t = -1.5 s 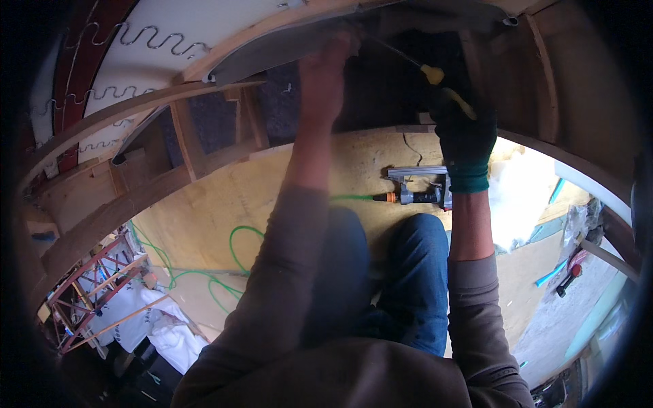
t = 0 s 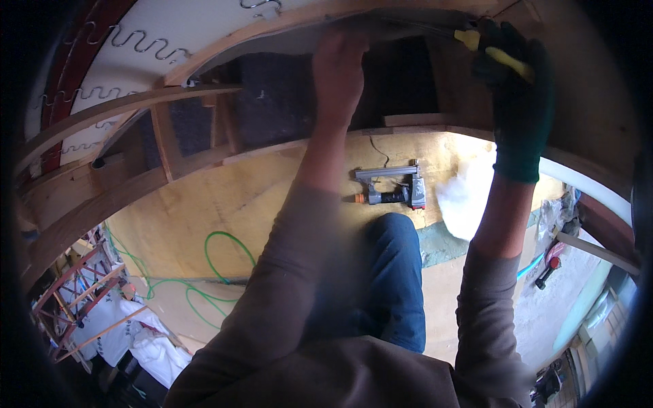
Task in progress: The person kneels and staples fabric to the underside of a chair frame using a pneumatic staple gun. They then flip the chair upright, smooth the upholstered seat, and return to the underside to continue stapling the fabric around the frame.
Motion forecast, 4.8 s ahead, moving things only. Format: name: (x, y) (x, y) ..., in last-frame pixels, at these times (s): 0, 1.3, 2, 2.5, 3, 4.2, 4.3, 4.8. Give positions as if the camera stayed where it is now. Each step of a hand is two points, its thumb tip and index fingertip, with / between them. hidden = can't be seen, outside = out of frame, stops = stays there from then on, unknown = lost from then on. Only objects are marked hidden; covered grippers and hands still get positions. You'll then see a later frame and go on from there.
yellow and black screwdriver: (465, 38) (466, 16) (441, 54) (460, 28) (448, 24) (451, 32) (452, 31) (456, 20)
gray upholstery fabric: (352, 29) (343, 31) (336, 34) (339, 31) (339, 30) (334, 34) (329, 36) (317, 35)
left hand: (358, 40)/(365, 45) (366, 39)/(371, 42) (368, 41)/(370, 48) (361, 39)/(362, 44) (368, 38)/(370, 43) (364, 49)/(369, 50) (370, 48)/(372, 45) (373, 43)/(377, 47)
right hand: (530, 76)/(511, 40) (521, 10)/outside (454, 69)/(462, 54) (515, 34)/(494, 16) (495, 28)/(488, 12) (515, 42)/(488, 19) (511, 38)/(487, 20) (517, 26)/(495, 8)

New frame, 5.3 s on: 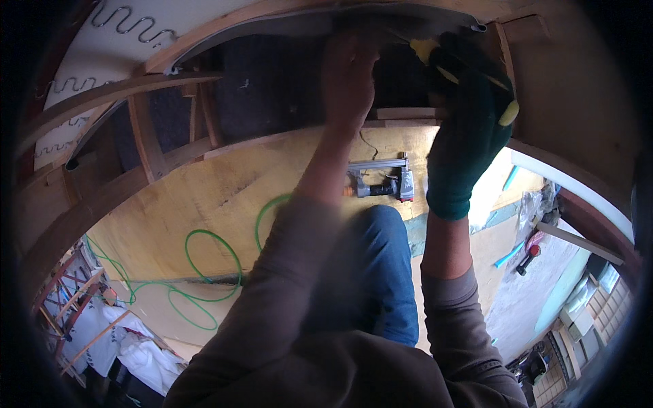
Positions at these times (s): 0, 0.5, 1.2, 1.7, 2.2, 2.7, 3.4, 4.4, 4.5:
yellow and black screwdriver: (422, 49) (432, 120) (332, 90) (336, 104) (380, 74) (378, 105) (450, 191) (476, 241) (476, 241)
gray upholstery fabric: (337, 20) (333, 17) (317, 17) (320, 17) (326, 13) (326, 12) (329, 18) (333, 22) (334, 25)
left hand: (367, 48)/(371, 50) (313, 33)/(310, 34) (268, 21)/(260, 18) (272, 16)/(265, 15) (270, 17)/(258, 16) (268, 16)/(258, 16) (342, 58)/(342, 43) (306, 18)/(319, 10) (329, 36)/(325, 27)
right hand: (466, 92)/(467, 69) (463, 119)/(458, 98) (325, 69)/(327, 51) (332, 76)/(325, 57) (375, 61)/(370, 42) (358, 72)/(364, 51) (443, 195)/(444, 187) (365, 33)/(370, 21) (364, 38)/(368, 25)

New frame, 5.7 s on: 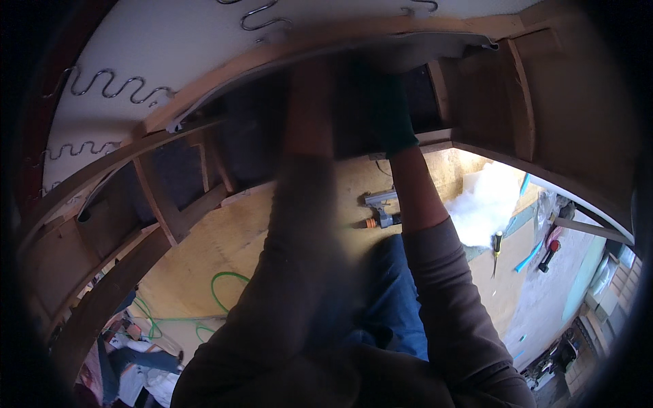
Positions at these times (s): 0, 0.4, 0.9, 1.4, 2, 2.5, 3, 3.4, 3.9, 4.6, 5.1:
pneumatic staple gun: (384, 209) (384, 209) (384, 209) (384, 209) (384, 209) (384, 209) (384, 209) (384, 209) (384, 209) (397, 197) (419, 188)
gray upholstery fabric: (342, 50) (349, 46) (343, 48) (340, 50) (342, 55) (344, 53) (341, 51) (346, 43) (350, 35) stops
left hand: (333, 63)/(325, 43) (338, 60)/(328, 41) (339, 47)/(328, 32) (336, 61)/(327, 51) (342, 93)/(350, 68) (358, 77)/(354, 60) (349, 82)/(354, 62) (316, 82)/(332, 51) (333, 37)/(334, 27) (344, 33)/(327, 25) (348, 22)/(318, 15)
right hand: (361, 88)/(354, 64) (364, 84)/(357, 67) (372, 79)/(367, 64) (353, 90)/(354, 82) (355, 83)/(351, 83) (352, 85)/(353, 92) (352, 96)/(351, 90) (351, 78)/(354, 72) (401, 57)/(396, 37) (388, 196)/(386, 201) (408, 176)/(393, 168)

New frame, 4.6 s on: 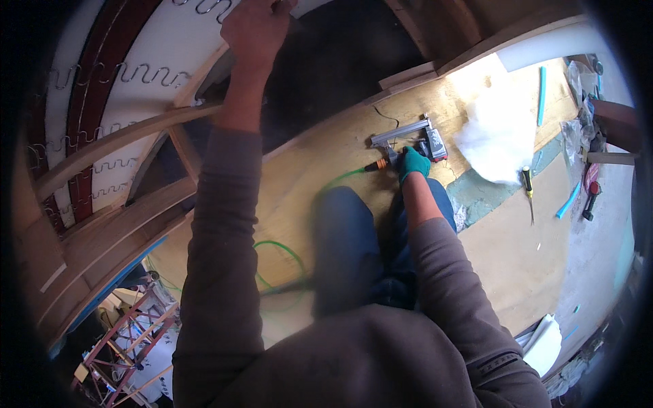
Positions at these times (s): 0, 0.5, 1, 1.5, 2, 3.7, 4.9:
pneumatic staple gun: (410, 145) (389, 101) (325, 47) (328, 50) (419, 144) (376, 153) (376, 153)
gray upholstery fabric: (302, 8) (298, 8) (295, 7) (299, 7) (305, 18) (293, 34) (305, 14)
left hand: (292, 7)/(279, 7) outside/(271, 3) (292, 3)/(274, 6) (291, 5)/(275, 6) (304, 49)/(294, 46) (304, 58)/(297, 41) (280, 22)/(274, 17)
right hand: (406, 149)/(406, 155) (389, 101)/(376, 99) (311, 65)/(319, 59) (310, 68)/(316, 64) (426, 137)/(420, 135) (299, 48)/(298, 39) (418, 158)/(413, 159)

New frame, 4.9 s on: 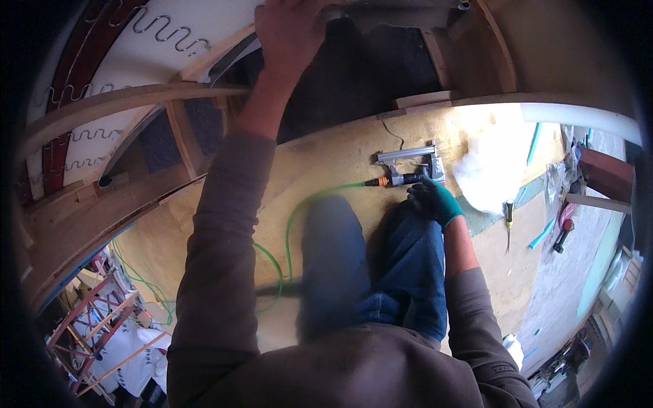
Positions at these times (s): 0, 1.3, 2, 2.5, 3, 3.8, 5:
pneumatic staple gun: (411, 167) (364, 96) (353, 61) (432, 166) (443, 158) stops
gray upholstery fabric: (352, 14) (348, 15) (344, 15) (363, 18) (383, 18) (370, 16) (383, 7)
left hand: (322, 15)/(319, 7) (320, 11)/(319, 5) (321, 10)/(317, 5) (424, 70)/(417, 58) (420, 32)/(413, 20) (428, 40)/(428, 33) (448, 1)/outside
right hand: (415, 179)/(409, 178) (350, 111)/(351, 100) (330, 95)/(345, 77) (431, 164)/(425, 163) (426, 90)/(427, 74) (438, 35)/(443, 25) (436, 173)/(427, 176)

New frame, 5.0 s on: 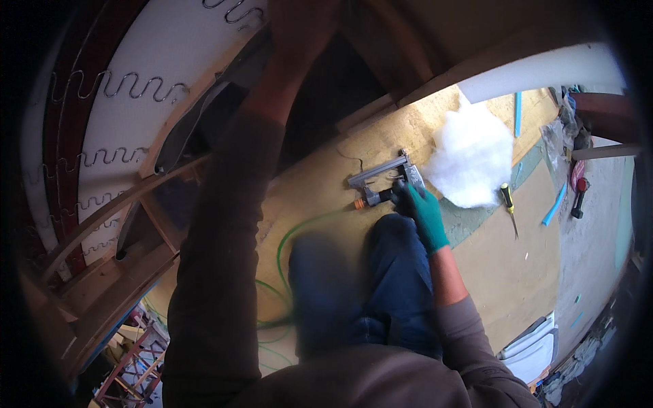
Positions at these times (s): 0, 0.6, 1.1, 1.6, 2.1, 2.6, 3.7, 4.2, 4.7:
pneumatic staple gun: (388, 182) (390, 179) (397, 174) (401, 178) (347, 82) (356, 53) (401, 191) stops
gray upholstery fabric: (257, 53) (252, 59) (247, 63) (231, 68) (229, 64) (232, 67) (228, 100) (228, 100) hidden
right hand: (405, 184)/(399, 188) (402, 191)/(404, 201) (398, 178)/(398, 186) (401, 183)/(398, 179) (329, 87)/(327, 84) (331, 50)/(334, 44) (437, 220)/(425, 229) (440, 222)/(433, 224) (436, 253)/(420, 254)

